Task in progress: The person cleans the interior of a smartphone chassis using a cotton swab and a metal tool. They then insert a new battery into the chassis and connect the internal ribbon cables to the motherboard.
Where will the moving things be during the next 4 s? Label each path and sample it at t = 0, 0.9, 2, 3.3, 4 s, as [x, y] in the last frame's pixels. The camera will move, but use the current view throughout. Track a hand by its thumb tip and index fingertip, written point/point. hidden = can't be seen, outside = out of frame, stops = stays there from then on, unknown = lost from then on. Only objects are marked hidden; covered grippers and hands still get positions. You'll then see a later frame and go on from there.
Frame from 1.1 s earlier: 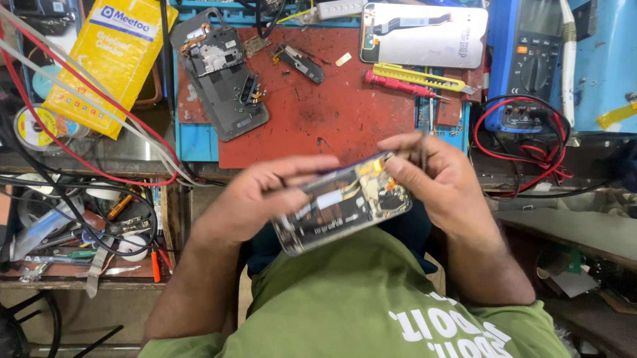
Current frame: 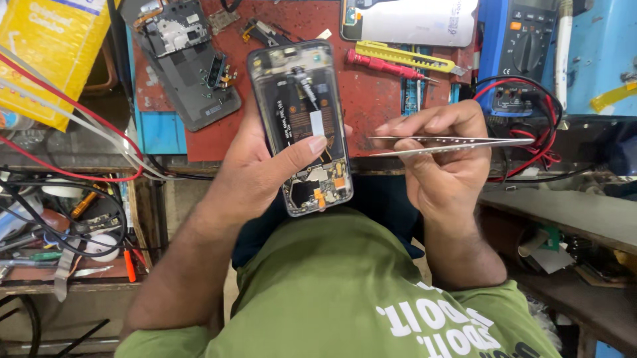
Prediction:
open smartphone chassis: [301, 127] [319, 94] [323, 128] [310, 119] [310, 119]
metal tweezers: [448, 145] [424, 123] [460, 141] [430, 174] [393, 172]
left hand: [317, 143]/[310, 91] [328, 117]/[314, 60] [333, 122]/[331, 118] [337, 225]/[333, 212] [304, 173]/[279, 108]
right hand: [404, 141]/[433, 129] [372, 127]/[396, 118] [414, 139]/[436, 131] [395, 169]/[420, 162] [354, 162]/[375, 154]

